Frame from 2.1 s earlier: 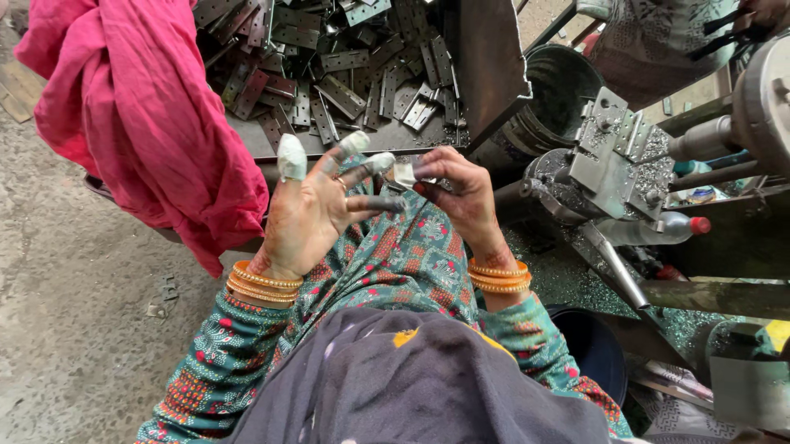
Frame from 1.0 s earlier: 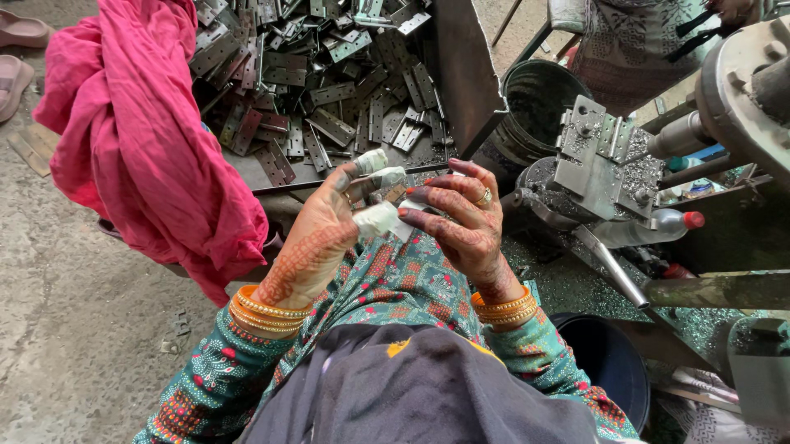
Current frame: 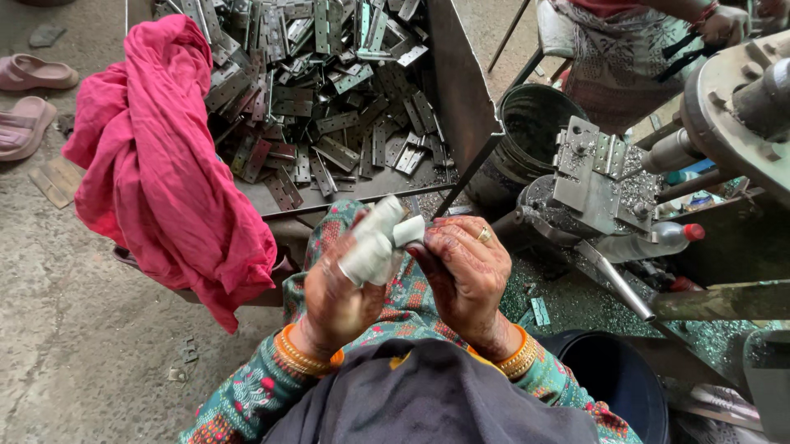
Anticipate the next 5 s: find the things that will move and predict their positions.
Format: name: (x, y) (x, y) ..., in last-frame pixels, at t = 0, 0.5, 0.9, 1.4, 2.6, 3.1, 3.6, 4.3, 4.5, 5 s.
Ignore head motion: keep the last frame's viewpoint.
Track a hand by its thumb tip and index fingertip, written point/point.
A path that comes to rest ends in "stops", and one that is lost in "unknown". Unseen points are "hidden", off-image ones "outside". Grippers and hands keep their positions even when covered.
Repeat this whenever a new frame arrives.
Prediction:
white tape strip: (409, 231) (408, 255) (420, 246) (416, 238) (424, 210) hidden hidden (419, 215) (420, 221) (401, 215)
left hand: (391, 252)/(376, 220) (393, 255)/(373, 220) (399, 257)/(404, 244) (384, 243)/(392, 200) (402, 243)/(399, 199) (425, 269)/(396, 177) (428, 285)/(401, 179) (341, 234)/(364, 166) (420, 309)/(393, 193) (351, 242)/(351, 178)
right hand: (405, 246)/(425, 243) (414, 229)/(420, 201) (436, 219)/(426, 201) (409, 244)/(404, 232) (422, 226)/(418, 215) (418, 241)/(421, 217) (409, 227)/(416, 221) (441, 217)/(425, 204) (445, 220)/(424, 209) (428, 201)/(408, 202)

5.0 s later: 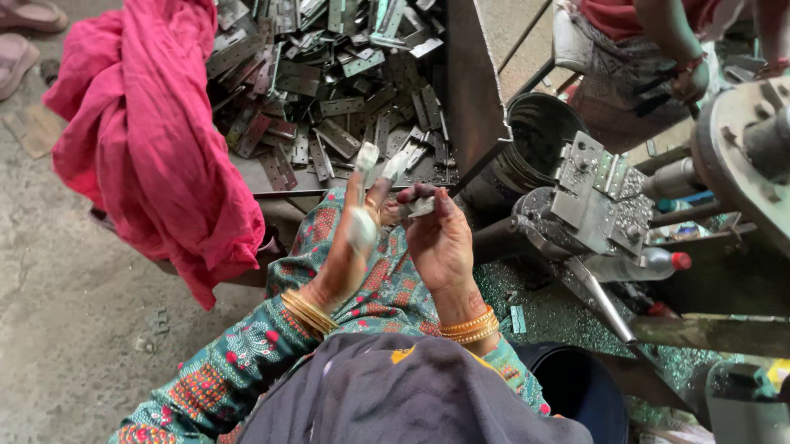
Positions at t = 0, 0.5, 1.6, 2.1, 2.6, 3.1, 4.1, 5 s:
white tape strip: (420, 206) (403, 196) hidden hidden hidden hidden hidden hidden
pink cloth: (154, 142) (154, 142) (234, 206) (171, 259) (21, 298) outside (403, 210) (403, 239)
left hand: (371, 229)/(373, 159) (424, 267)/(395, 168) (220, 152)/(179, 149) (290, 209)/(276, 200) (40, 178)/(21, 146) outside unknown
right hand: (447, 194)/(427, 192) (438, 177)/(418, 175) (309, 191)/(302, 182) (309, 303)/(298, 286) (312, 220)/(299, 207) (245, 152)/(235, 143) (677, 229)/(643, 229) (523, 204)/(526, 209)

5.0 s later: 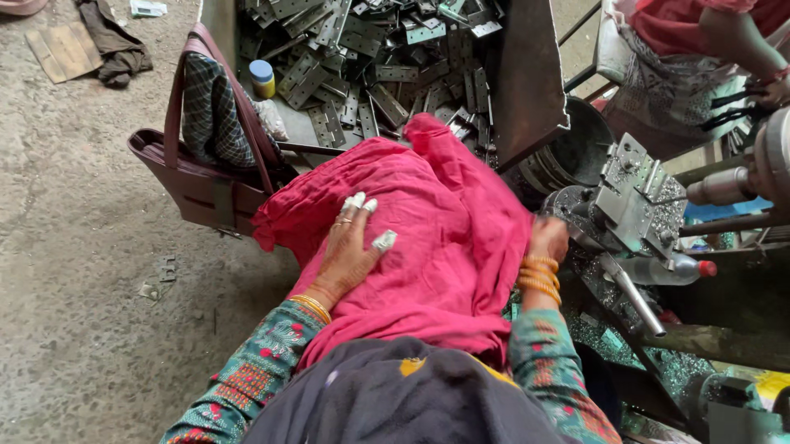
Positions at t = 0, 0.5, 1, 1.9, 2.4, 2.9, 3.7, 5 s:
pink cloth: (413, 241) (413, 261) (427, 262) (455, 240) stops
metal lever handle: (634, 296) (634, 296) (634, 296) (634, 296) (634, 296) (623, 283) (596, 280) (543, 294)
steel hinge: hidden hidden hidden hidden hidden (438, 134) (619, 221) (621, 197)
left hand: (393, 236)/(371, 199) (374, 197)/(363, 186) (343, 221)/(338, 226) (352, 150)/(333, 141) (324, 164)/(313, 161) (419, 147)/(420, 135) (591, 243)/(589, 230) (602, 211)/(599, 203)
right hand: (531, 219)/(534, 225) (488, 224)/(486, 216) (494, 311)/(492, 303) (485, 322)/(478, 315) (528, 312)/(527, 303) (613, 297)/(622, 301) (590, 297)/(596, 300) (531, 314)/(535, 320)

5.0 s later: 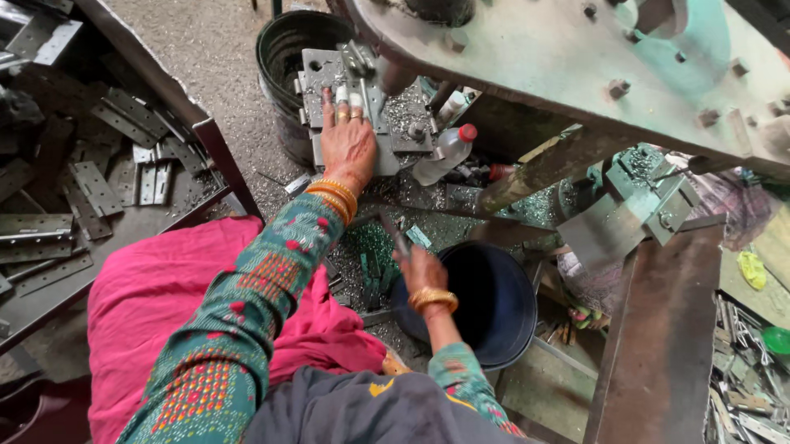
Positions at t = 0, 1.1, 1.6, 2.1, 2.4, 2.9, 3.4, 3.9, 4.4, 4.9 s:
metal lever handle: (395, 234) (397, 216) (404, 226) (401, 222) (399, 239) (396, 237) (403, 230) (417, 236) (401, 224) (397, 220)
steel hinge: (363, 105) (395, 157) (363, 122) (372, 134) (379, 126) (371, 112) (371, 86) (367, 97) stops
steel hinge: hidden hidden hidden hidden hidden hidden hidden hidden (171, 173) (153, 181)
left hand: (362, 130)/(360, 121) (380, 171)/(387, 157) (381, 170)/(376, 157) (371, 160)/(367, 143) (370, 154)/(365, 138) (363, 139)/(360, 130) (369, 123)/(366, 116) (267, 201)/(262, 194) (197, 196)/(161, 181) (163, 184)/(149, 180)
right hand: (400, 258)/(410, 257) (403, 232)/(415, 224) (404, 235)/(417, 227) (404, 243)/(419, 232) (393, 256)/(406, 257) (394, 254)/(409, 259) (403, 255)/(417, 254) (441, 231)/(452, 221) (425, 221)/(435, 221) (416, 217)/(425, 216)

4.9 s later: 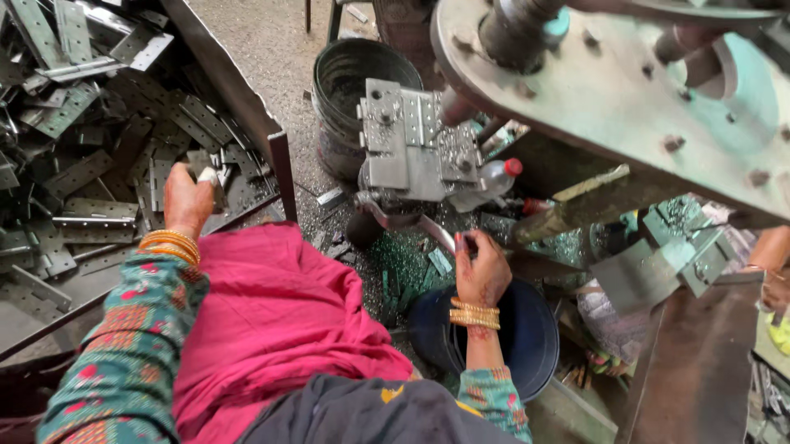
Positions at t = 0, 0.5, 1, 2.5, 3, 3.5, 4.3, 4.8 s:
metal lever handle: (439, 234) (445, 229) (453, 229) (436, 238) (426, 247) (431, 245) (439, 233) (439, 239)
steel hinge: (421, 120) (421, 120) (421, 120) (422, 77) hidden hidden hidden hidden
steel hinge: (202, 170) (416, 146) (434, 158) (426, 123) (428, 110) (432, 94) (428, 156) (432, 144)
left hand: (212, 174)/(198, 169) (409, 169)/(415, 160) (433, 199)/(423, 179) (415, 146)/(411, 139) (414, 144)/(413, 139) (418, 127)/(416, 117) (417, 180)/(411, 169) (425, 164)/(419, 154)
right hand: (459, 234)/(467, 234) (462, 229)/(468, 231) (456, 235)/(466, 225) (434, 263)/(446, 267) (428, 261)/(437, 264) (426, 257)/(441, 256) (433, 245)/(449, 240) (435, 259)/(445, 255)

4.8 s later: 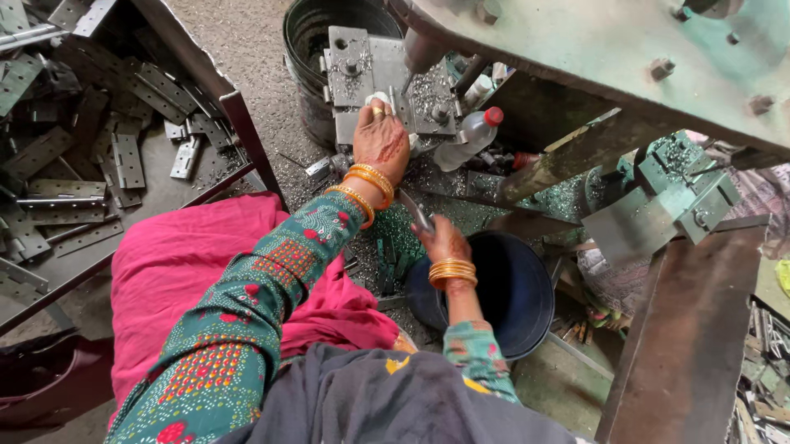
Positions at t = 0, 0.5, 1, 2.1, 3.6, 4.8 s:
steel hinge: (391, 109) (388, 88) (386, 80) (381, 65) stops
steel hinge: (186, 158) (186, 158) (186, 158) (186, 158) (362, 189) (390, 99)
left hand: (392, 133)/(385, 123) (388, 118)/(384, 108) (378, 120)/(377, 108) (253, 170)/(241, 157) (349, 189)/(348, 174) (395, 138)/(384, 131)
right hand: (413, 233)/(424, 229) (403, 236)/(419, 239) (401, 242)/(416, 245) (464, 208)/(466, 203) (369, 206)/(359, 191) (410, 234)/(425, 237)

